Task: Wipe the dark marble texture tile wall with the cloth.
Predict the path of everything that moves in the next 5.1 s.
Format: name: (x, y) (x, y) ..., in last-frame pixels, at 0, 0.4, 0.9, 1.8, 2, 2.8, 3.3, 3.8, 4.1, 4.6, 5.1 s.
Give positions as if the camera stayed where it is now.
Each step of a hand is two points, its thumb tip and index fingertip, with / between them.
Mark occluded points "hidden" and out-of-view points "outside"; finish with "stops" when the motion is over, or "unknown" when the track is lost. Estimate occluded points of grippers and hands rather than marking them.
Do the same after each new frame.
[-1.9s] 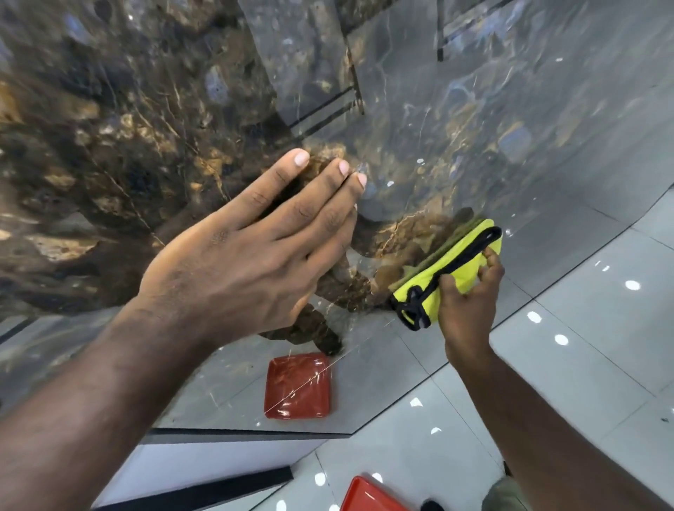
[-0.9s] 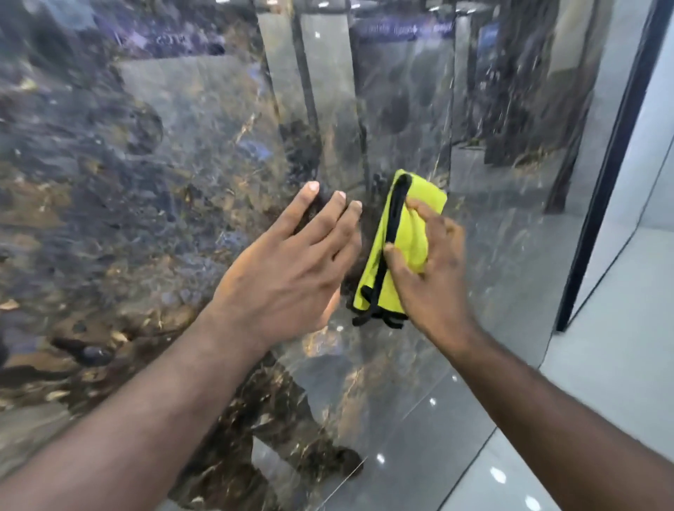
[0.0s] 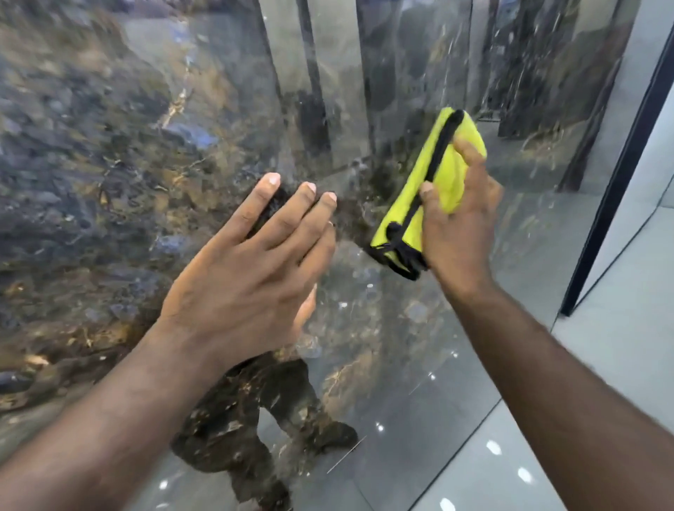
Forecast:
yellow cloth with black trim: (430, 193) (444, 204) (443, 323) (413, 389) (432, 385) (444, 199) (495, 148) (492, 176) (517, 168) (469, 302) (461, 345)
left hand: (310, 272)/(317, 213) (352, 277)/(358, 240) (363, 314)/(382, 270) (368, 322)/(381, 291) (371, 326)/(381, 295) (374, 259)/(380, 199) (381, 219)/(386, 161) (417, 193)/(422, 144) (430, 199)/(439, 158) (444, 255)/(449, 226) (440, 275)/(454, 245)
right hand: (432, 194)/(458, 151) (443, 212)/(469, 175) (433, 334)/(459, 316) (415, 395)/(431, 384) (436, 377)/(450, 372) (457, 231)/(457, 165) (492, 162)/(515, 97) (491, 167)/(521, 113) (508, 178)/(538, 144) (472, 306)/(492, 285) (464, 343)/(480, 332)

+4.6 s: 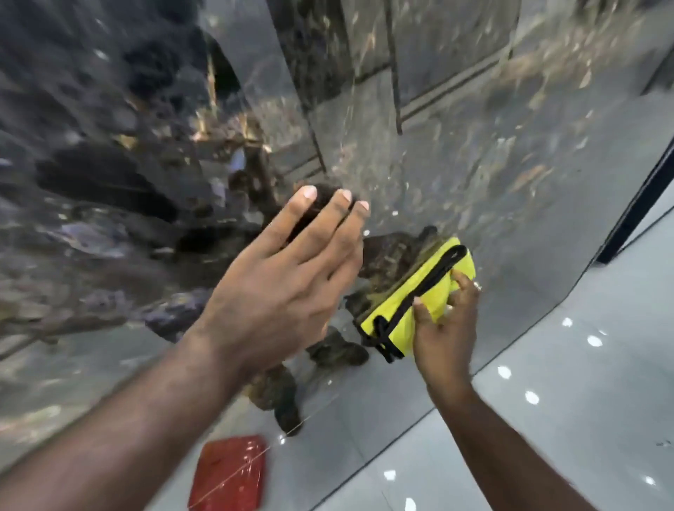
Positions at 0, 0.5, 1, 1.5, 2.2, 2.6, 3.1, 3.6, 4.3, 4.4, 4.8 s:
yellow cloth with black trim: (416, 296) (414, 338) (432, 335) (442, 302) (459, 204) (444, 94) outside (542, 104) (478, 286) (472, 296) (491, 292)
left hand: (329, 263)/(344, 213) (344, 281)/(363, 237) (348, 285)/(364, 237) (346, 286)/(361, 237) (346, 272)/(361, 209) (308, 172)/(301, 61) (364, 87)/outside (470, 123)/(477, 72) (459, 207)/(482, 162) stops
right hand: (419, 302)/(452, 273) (417, 337)/(443, 321) (441, 314)/(464, 308) (449, 293)/(476, 281) (454, 208)/(494, 165) (448, 113)/(482, 19) outside (543, 107)/(592, 53) (482, 285)/(504, 278) (477, 292)/(498, 287) (497, 283)/(514, 280)

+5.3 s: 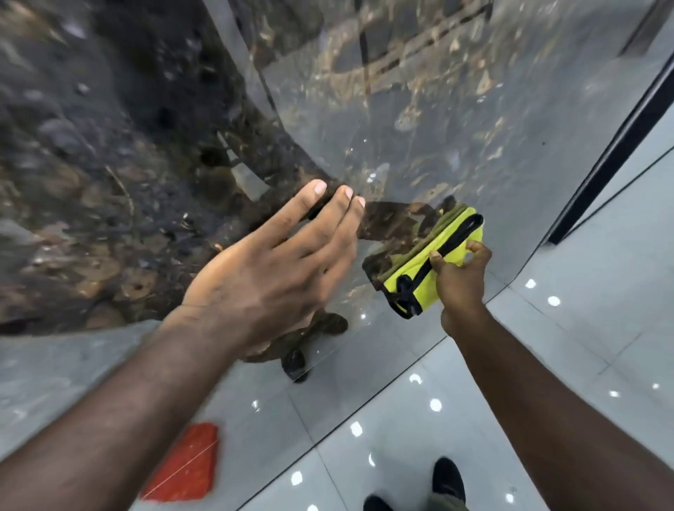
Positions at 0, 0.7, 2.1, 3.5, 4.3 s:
yellow cloth with black trim: (433, 260) (481, 51) (478, 229) (509, 203) outside
left hand: (329, 260)/(351, 205) (223, 147)/(208, 2) (474, 164)/(496, 122) (470, 171)/(491, 137) outside
right hand: (439, 248)/(465, 237) (460, 46)/outside (480, 230)/(508, 221) (508, 194)/(541, 180) outside

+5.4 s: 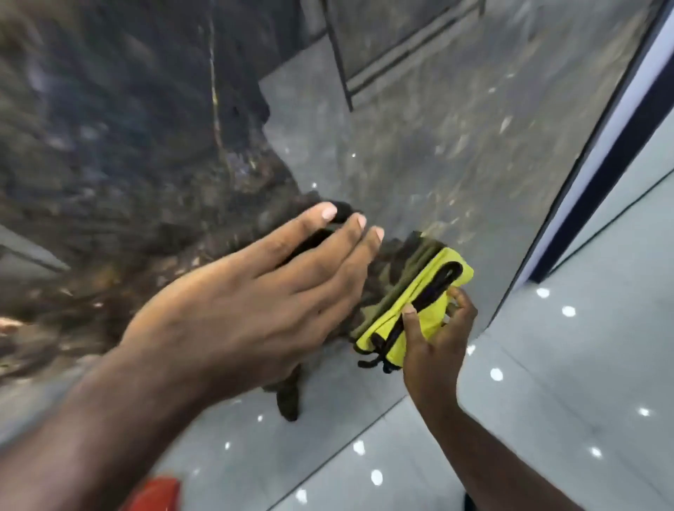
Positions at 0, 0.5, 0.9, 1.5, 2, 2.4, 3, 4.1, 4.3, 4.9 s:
yellow cloth with black trim: (414, 308) (405, 335) (435, 302) (512, 77) outside (611, 52) (478, 268) outside (656, 36) (527, 243)
left hand: (313, 287)/(356, 218) (326, 289)/(329, 232) (333, 301)/(330, 231) (265, 188)/(203, 25) (366, 57)/outside (492, 84)/outside (487, 151)/(519, 86) (556, 41)/outside (520, 111)/(558, 22) (518, 136)/(551, 64)
right hand: (416, 311)/(448, 298) (406, 340)/(433, 328) (440, 285)/(469, 277) (497, 61)/outside outside (597, 74)/(660, 30) (483, 267)/(510, 257) outside (668, 14)/outside (532, 232)/(555, 236)

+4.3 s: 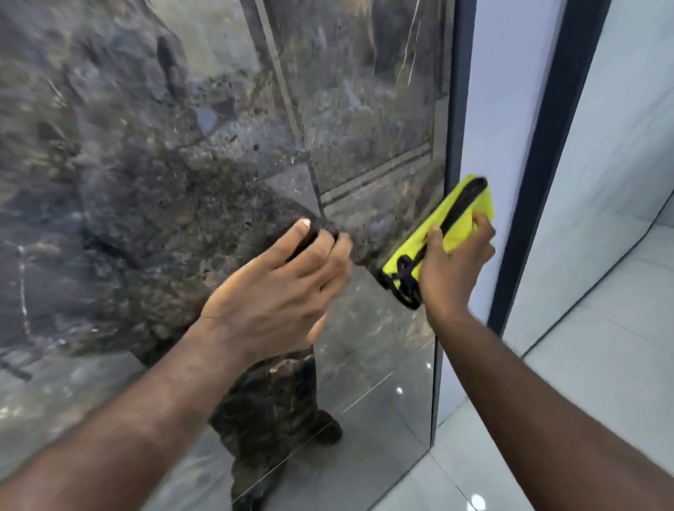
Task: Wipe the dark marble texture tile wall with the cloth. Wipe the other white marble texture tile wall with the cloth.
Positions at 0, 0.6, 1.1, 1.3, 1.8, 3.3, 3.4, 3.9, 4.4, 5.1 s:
yellow cloth with black trim: (438, 238) (417, 369) (436, 198) (342, 140) (355, 210) hidden hidden hidden hidden outside
left hand: (323, 290)/(337, 241) (327, 306)/(346, 260) (309, 261)/(311, 218) (229, 225)/(216, 163) (132, 269)/(99, 195) unknown
right hand: (438, 228)/(474, 212) (418, 360)/(442, 363) (430, 183)/(468, 156) (361, 177)/(370, 107) (337, 209)/(375, 146) unknown

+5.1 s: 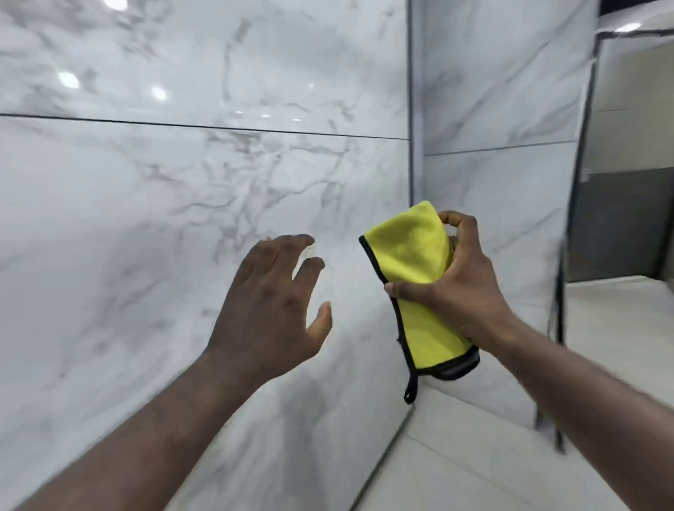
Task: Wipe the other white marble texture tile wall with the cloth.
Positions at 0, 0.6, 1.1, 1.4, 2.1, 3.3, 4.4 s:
yellow cloth with black trim: (421, 291) (94, 201) outside outside outside outside (70, 167)
left hand: (309, 298)/(299, 266) (9, 239)/outside outside outside outside outside outside
right hand: (375, 281)/(419, 215) (63, 215)/(70, 134) outside outside outside outside (68, 185)/(61, 140)

